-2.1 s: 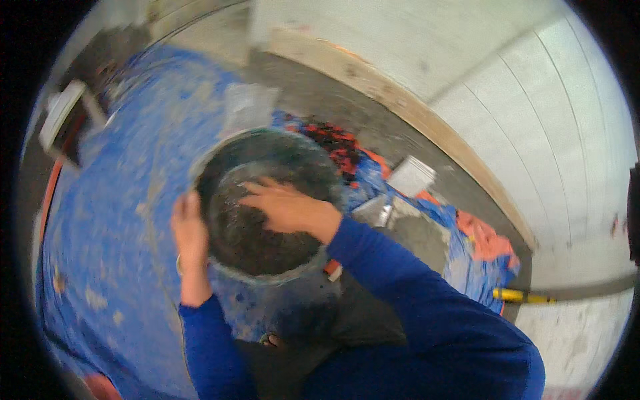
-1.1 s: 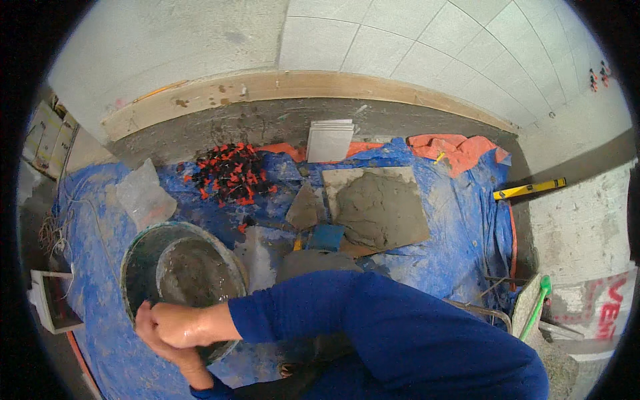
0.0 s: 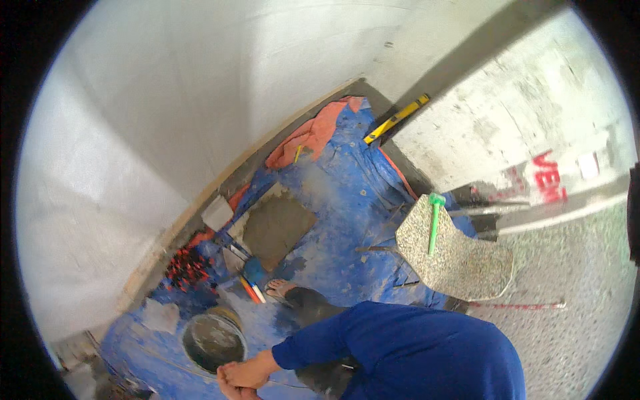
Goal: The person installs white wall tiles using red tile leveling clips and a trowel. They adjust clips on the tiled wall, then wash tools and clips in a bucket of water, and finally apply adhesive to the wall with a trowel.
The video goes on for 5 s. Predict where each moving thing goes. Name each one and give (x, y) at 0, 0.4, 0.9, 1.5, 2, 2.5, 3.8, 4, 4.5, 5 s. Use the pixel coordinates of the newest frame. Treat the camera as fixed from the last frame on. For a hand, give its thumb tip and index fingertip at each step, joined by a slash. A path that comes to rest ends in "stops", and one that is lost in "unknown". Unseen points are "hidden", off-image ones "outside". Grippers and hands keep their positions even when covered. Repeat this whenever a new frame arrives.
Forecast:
left hand: (216, 374)/(219, 365) outside/(189, 383) (276, 289)/(273, 274) (322, 226)/(311, 218) (322, 220)/(312, 213) (325, 219)/(316, 216) (297, 280)/(294, 279) (315, 274)/(309, 279) (354, 305)/(351, 309) (309, 334)/(306, 343)
right hand: (251, 383)/(236, 383) (346, 270)/(342, 259) (389, 309)/(390, 309) (402, 228)/(403, 227) (397, 236)/(399, 236) (405, 237)/(404, 240) (420, 266)/(421, 272) (425, 273)/(425, 279) (431, 238)/(427, 242) (410, 248)/(412, 247)

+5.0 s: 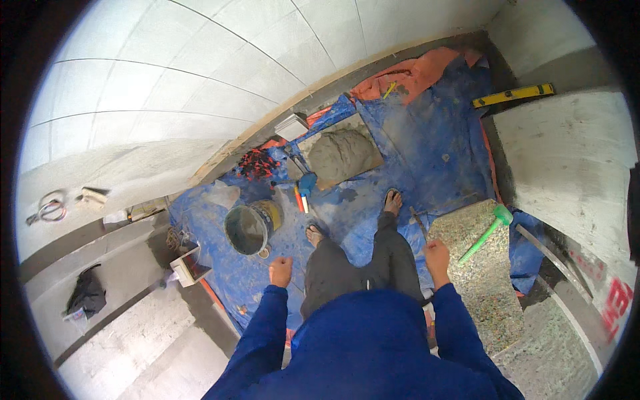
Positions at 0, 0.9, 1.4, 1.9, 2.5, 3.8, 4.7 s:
blue plastic spreader: (308, 183) (304, 190) (246, 236) hidden hidden hidden hidden
pointed trowel with blue and white handle: (296, 177) (296, 177) (297, 177) (339, 155) (515, 114) hidden hidden
left hand: (291, 259)/(288, 263) (299, 198)/(298, 197) (242, 264)/(240, 264) (304, 277)/(302, 276) (366, 111)/(365, 107) unknown
right hand: (426, 246)/(429, 246) (327, 213)/(329, 209) (301, 192)/(308, 189) (349, 188)/(356, 182) (494, 140)/(501, 145) unknown

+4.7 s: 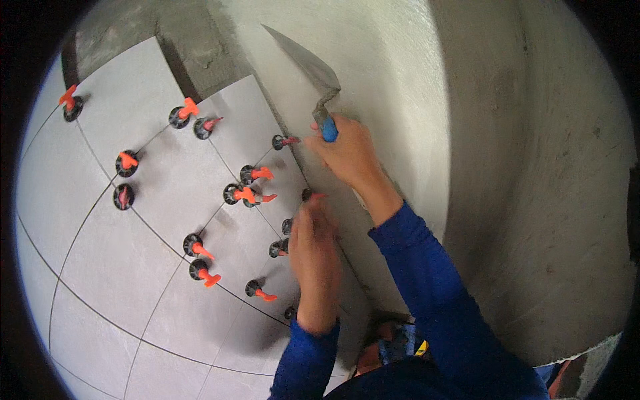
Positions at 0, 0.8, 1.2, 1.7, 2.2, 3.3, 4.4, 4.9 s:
pointed trowel with blue and white handle: (320, 85) (307, 90) (307, 90) (305, 87) (375, 64) (385, 69) hidden hidden
red and black tile leveling clip: (283, 142) (283, 142) (283, 142) (282, 142) (282, 142) (296, 128) outside hidden
left hand: (301, 220)/(314, 214) (278, 138)/(289, 140) (280, 147)/(290, 136) (284, 142)/(298, 133) (282, 141)/(295, 133) (294, 130)/(309, 127) outside unknown
right hand: (307, 138)/(319, 132) (296, 140)/(308, 132) (294, 138)/(306, 131) (295, 134)/(305, 127) (337, 113)/(339, 112) (356, 112)/(359, 112) unknown

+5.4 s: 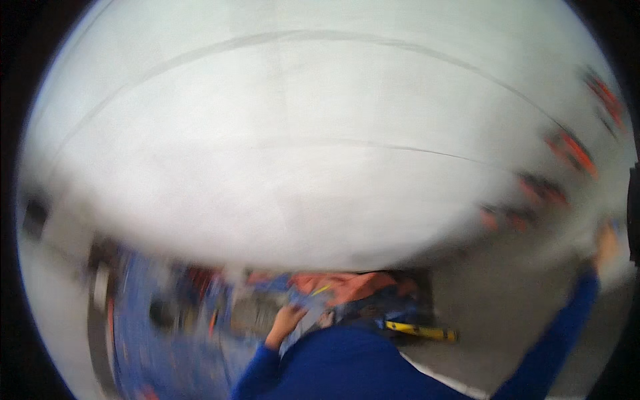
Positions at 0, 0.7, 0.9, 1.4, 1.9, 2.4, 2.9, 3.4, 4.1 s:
pointed trowel with blue and white handle: hidden (624, 213) (596, 215) (572, 200) (560, 178) (562, 174) (576, 181) (608, 156) (577, 184)
left hand: (304, 310)/(300, 309) (425, 276)/(423, 276) (456, 235)/(451, 222) (457, 160)/(443, 124) (477, 160)/(453, 133) (458, 159)/(443, 134) (443, 161)/(418, 148) (438, 181)/(440, 154) (401, 188)/(425, 163)
right hand: (601, 208)/(606, 210) (607, 208)/(611, 212) (576, 222)/(579, 225) (563, 226)/(569, 224) (554, 209)/(567, 203) (553, 201)/(568, 197) (571, 208)/(580, 206) (607, 186)/(610, 186) (573, 212)/(572, 215)

